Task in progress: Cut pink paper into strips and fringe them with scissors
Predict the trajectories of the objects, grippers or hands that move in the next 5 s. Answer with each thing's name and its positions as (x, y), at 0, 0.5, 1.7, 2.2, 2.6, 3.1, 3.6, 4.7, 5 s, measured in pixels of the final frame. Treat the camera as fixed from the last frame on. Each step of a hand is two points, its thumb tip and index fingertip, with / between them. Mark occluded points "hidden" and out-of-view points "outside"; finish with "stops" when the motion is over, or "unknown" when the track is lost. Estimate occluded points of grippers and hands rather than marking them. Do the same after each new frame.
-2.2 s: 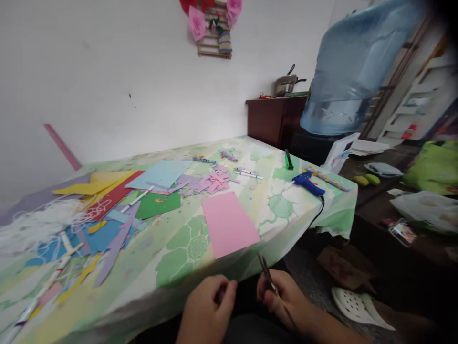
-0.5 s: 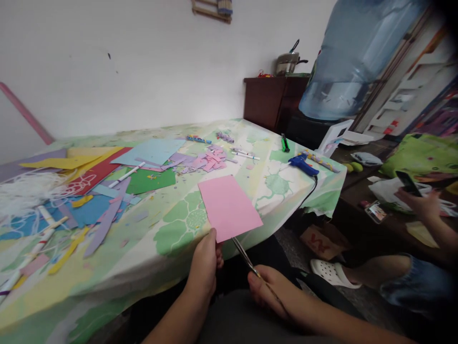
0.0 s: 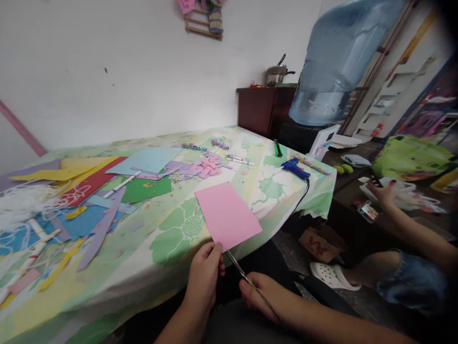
gold-handled scissors: (244, 276) (243, 273) (238, 264) (238, 265) (237, 266) (238, 270) (238, 268) (233, 261) (234, 255)
right hand: (237, 283)/(247, 302) (238, 273)/(240, 296) (234, 265)/(234, 288) (233, 270)/(235, 289) (232, 275)/(233, 289) (228, 282)/(238, 289) (231, 277)/(240, 290) (228, 270)/(232, 286) (224, 265)/(229, 281)

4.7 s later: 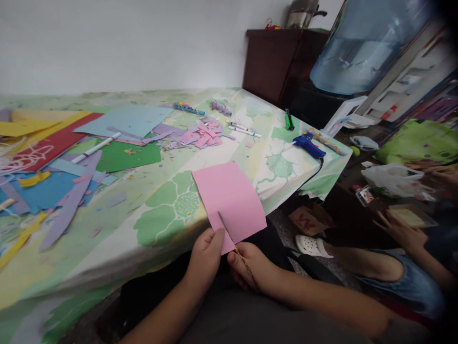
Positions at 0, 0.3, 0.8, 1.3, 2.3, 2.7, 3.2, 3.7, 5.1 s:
gold-handled scissors: (233, 245) (234, 239) (239, 144) (177, 136) (173, 159) stops
pink paper sheet: (229, 202) (232, 198) (232, 147) (210, 108) (207, 133) stops
small pink paper strip: hidden (219, 224) (169, 172) (139, 155) (149, 153) (149, 154) (148, 157) (148, 158) (148, 154)
left hand: (225, 229)/(229, 239) (224, 223)/(228, 231) (181, 170)/(179, 185) (145, 144)/(155, 152) (152, 150)/(161, 158) (154, 150)/(160, 157) (154, 151)/(159, 162) (154, 151)/(160, 156) (154, 155)/(160, 162)
right hand: (229, 256)/(230, 268) (224, 252)/(228, 264) (233, 146)/(236, 167) (163, 142)/(188, 153) (165, 170)/(185, 170) (165, 170)/(186, 170) (167, 171)/(187, 170) stops

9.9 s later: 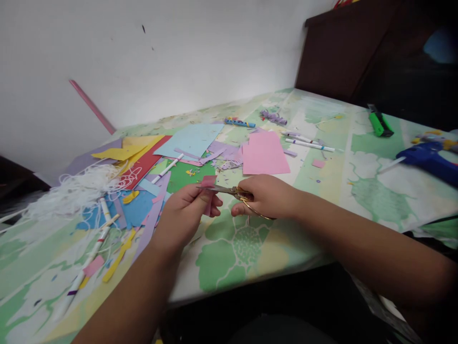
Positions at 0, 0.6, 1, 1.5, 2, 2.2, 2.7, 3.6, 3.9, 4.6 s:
small pink paper strip: (208, 189) (208, 187) (210, 189) (209, 186) (210, 182) stops

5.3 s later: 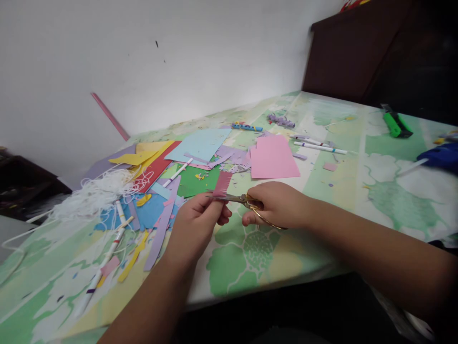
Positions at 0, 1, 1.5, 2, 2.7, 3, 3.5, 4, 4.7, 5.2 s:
small pink paper strip: (223, 184) (222, 181) (222, 182) (221, 180) (223, 180) (223, 180) (222, 179) (222, 177) (222, 177) (217, 176)

